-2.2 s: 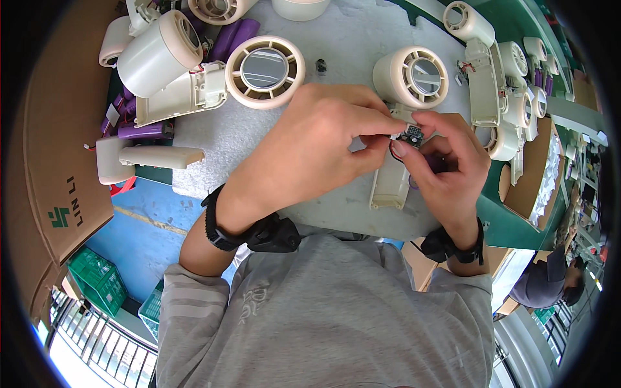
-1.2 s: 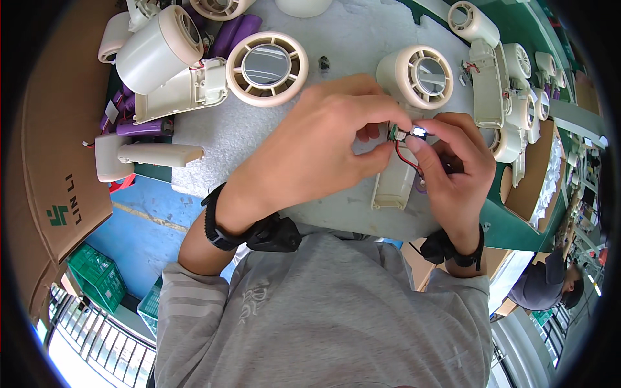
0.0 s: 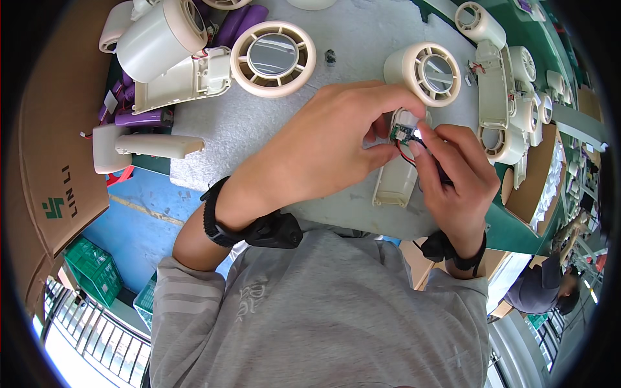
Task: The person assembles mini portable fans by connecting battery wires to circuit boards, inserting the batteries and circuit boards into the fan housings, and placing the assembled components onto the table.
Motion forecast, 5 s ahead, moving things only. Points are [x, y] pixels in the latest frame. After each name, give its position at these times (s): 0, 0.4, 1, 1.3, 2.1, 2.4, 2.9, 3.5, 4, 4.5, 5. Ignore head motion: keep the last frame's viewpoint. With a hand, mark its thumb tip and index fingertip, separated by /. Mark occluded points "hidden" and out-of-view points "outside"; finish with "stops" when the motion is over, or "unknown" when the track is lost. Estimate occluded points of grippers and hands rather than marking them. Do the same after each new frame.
cream mini fan housing: [413, 103] [414, 102] [413, 103] [414, 105] [414, 105] [412, 107] [412, 104] [411, 104] [409, 107] [404, 95] [400, 93]
purple battery pack: [443, 175] [443, 175] [443, 175] [443, 175] [440, 162] [437, 166] [438, 163] [438, 162] [440, 167] [430, 183] [428, 209]
small green circuit board: [406, 134] [413, 134] [408, 142] [410, 137] [406, 134] [404, 136] [404, 133] [403, 133] [403, 136] [399, 124] [402, 121]
left hand: [385, 151]/[418, 113] [394, 131]/[414, 114] [392, 136]/[428, 128] [390, 133]/[425, 127] [384, 144]/[418, 127] [383, 143]/[414, 129] [382, 140]/[414, 127] [384, 139]/[415, 125] [381, 143]/[411, 130] [376, 131]/[407, 114] [371, 131]/[407, 108]
right hand: [417, 148]/[421, 129] [418, 144]/[427, 126] [421, 138]/[442, 134] [412, 148]/[426, 136] [447, 167]/[454, 148] [444, 177]/[448, 168] [443, 180]/[448, 170] [441, 174]/[446, 168] [552, 202]/[555, 196] [426, 186]/[424, 130] [437, 264]/[399, 153]

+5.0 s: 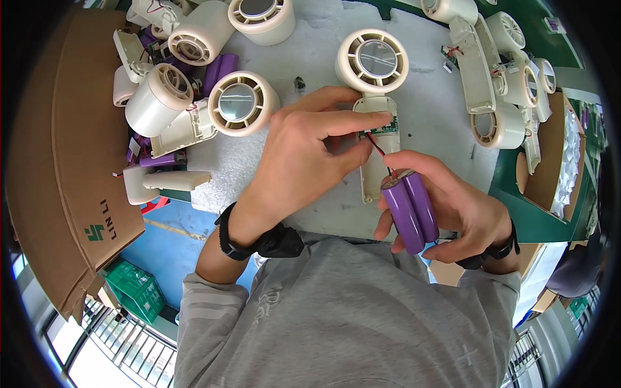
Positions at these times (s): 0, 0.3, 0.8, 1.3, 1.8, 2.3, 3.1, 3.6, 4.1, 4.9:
cream mini fan housing: [375, 100] [373, 104] [373, 105] [371, 104] [358, 100] [354, 100] [311, 110] [318, 123] [287, 126] outside
purple battery pack: [410, 211] [407, 217] [384, 193] [380, 180] [375, 168] [374, 167] [326, 154] [294, 163] [257, 182] [94, 48]
left hand: [356, 142]/[383, 114] [365, 152]/[387, 119] [364, 145]/[390, 122] [368, 148]/[390, 123] [368, 150]/[389, 125] [370, 152]/[389, 126] [371, 180]/[392, 126] [376, 171]/[397, 122] [384, 162]/[398, 114] [393, 156]/[380, 61]
right hand: [427, 267]/[378, 160] [418, 256]/[390, 180] [390, 219]/[378, 172] [383, 213]/[388, 175] [389, 206]/[408, 187] [395, 210]/[423, 195] [390, 205]/[417, 186] [401, 202]/[413, 169] [403, 198]/[395, 136] [405, 76]/[399, 12]

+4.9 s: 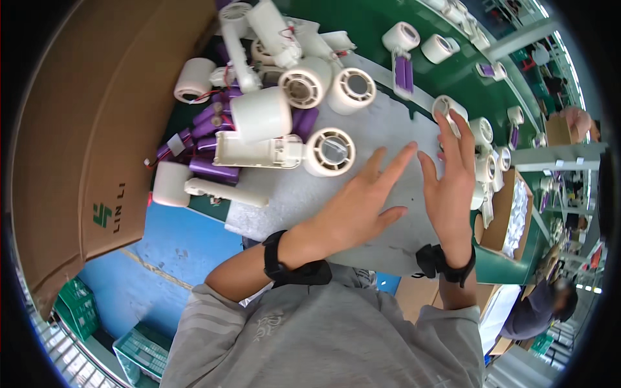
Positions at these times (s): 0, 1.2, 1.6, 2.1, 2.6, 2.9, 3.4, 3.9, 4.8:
cream mini fan housing: hidden [462, 123] [418, 187] [408, 197] [411, 196] [409, 186] stops
purple battery pack: hidden [206, 113] [206, 113] [206, 113] [199, 114] [202, 102] [445, 220] [435, 214] [421, 233]
small green circuit board: hidden hidden hidden [403, 200] [400, 197] [398, 195] [394, 192] [383, 195] [386, 204]
left hand: [401, 213]/[410, 150] [405, 210]/[417, 182] [398, 190]/[410, 172] [403, 208]/[405, 191] [394, 200]/[405, 188] [387, 207]/[404, 200] [392, 205]/[397, 197] [381, 216]/[389, 202] [386, 222]/[395, 209]
right hand: [416, 161]/[428, 121] [500, 136]/[507, 94] [420, 229]/[415, 221] [295, 158]/[301, 137] [229, 103]/[237, 93] [250, 22]/[252, 16] [467, 180]/[454, 173] [435, 188]/[432, 180] [399, 227]/[405, 223]

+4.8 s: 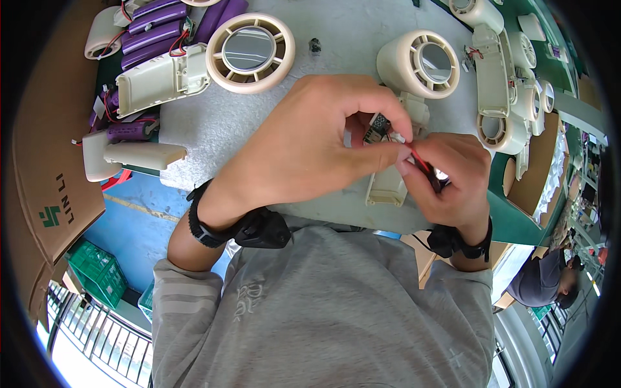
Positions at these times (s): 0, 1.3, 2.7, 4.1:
purple battery pack: [436, 178] [442, 170] [448, 163] [440, 167]
small green circuit board: [379, 128] [384, 124] [386, 119] [400, 120]
left hand: [380, 155]/[394, 137] [384, 153]/[396, 132] [373, 144]/[401, 121] [372, 132]/[416, 107]
right hand: [402, 163]/[411, 159] [397, 152]/[402, 144] [405, 144]/[411, 138] [401, 148]/[407, 135]

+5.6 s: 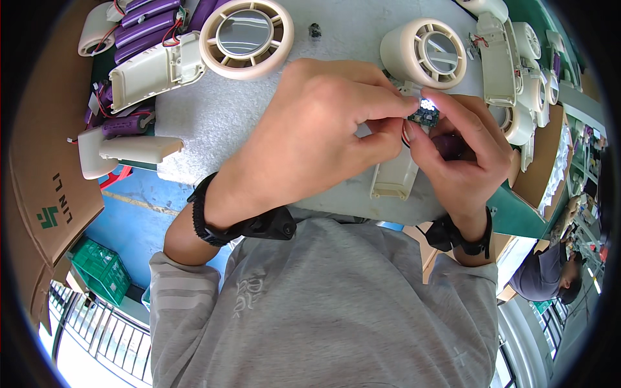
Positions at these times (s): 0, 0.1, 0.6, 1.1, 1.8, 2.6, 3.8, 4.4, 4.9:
purple battery pack: [448, 146] [448, 146] [448, 146] [448, 146] [448, 146] [446, 166] [441, 151] [443, 155] [443, 156]
small green circuit board: [424, 113] [423, 112] [412, 122] [412, 118] [414, 116] [406, 118] [402, 114] [402, 119] [411, 129]
left hand: [380, 118]/[412, 104] [379, 118]/[411, 105] [373, 127]/[413, 101] [367, 123]/[408, 97] [379, 115]/[417, 97] [392, 132]/[422, 113] [373, 123]/[414, 106] [377, 132]/[413, 114] [386, 135]/[421, 115]
right hand: [405, 124]/[426, 86] [405, 125]/[426, 87] [417, 135]/[422, 112] [415, 129]/[424, 109] [420, 124]/[431, 110] [437, 174]/[444, 145] [443, 162]/[448, 154] [443, 166]/[450, 160] [575, 176]/[574, 177]

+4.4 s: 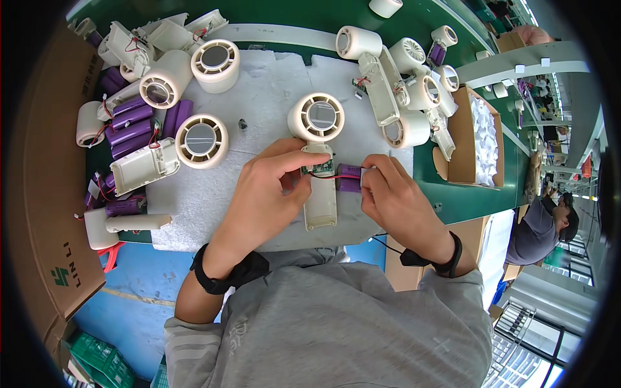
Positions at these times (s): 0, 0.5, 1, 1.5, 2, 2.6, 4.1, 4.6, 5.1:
purple battery pack: [357, 179] [357, 180] [357, 180] [357, 180] [357, 180] [357, 180] [341, 222] [327, 210] [326, 206]
small green circuit board: [318, 166] [323, 170] [331, 171] [331, 171] [324, 171] [321, 169] stops
cream mini fan housing: hidden hidden outside outside [452, 132] [435, 143] stops
left hand: [304, 182]/[324, 159] [308, 180]/[326, 158] [316, 181]/[335, 162] [317, 181]/[336, 165] [309, 181]/[327, 160] [309, 179]/[326, 157] [314, 175]/[317, 156] stops
right hand: [368, 188]/[370, 181] [499, 134]/[501, 135] outside [389, 11]/outside [458, 171]/[466, 150] [447, 169]/[458, 145] [351, 238]/[323, 200] [332, 237]/[319, 192] [332, 227]/[325, 198]

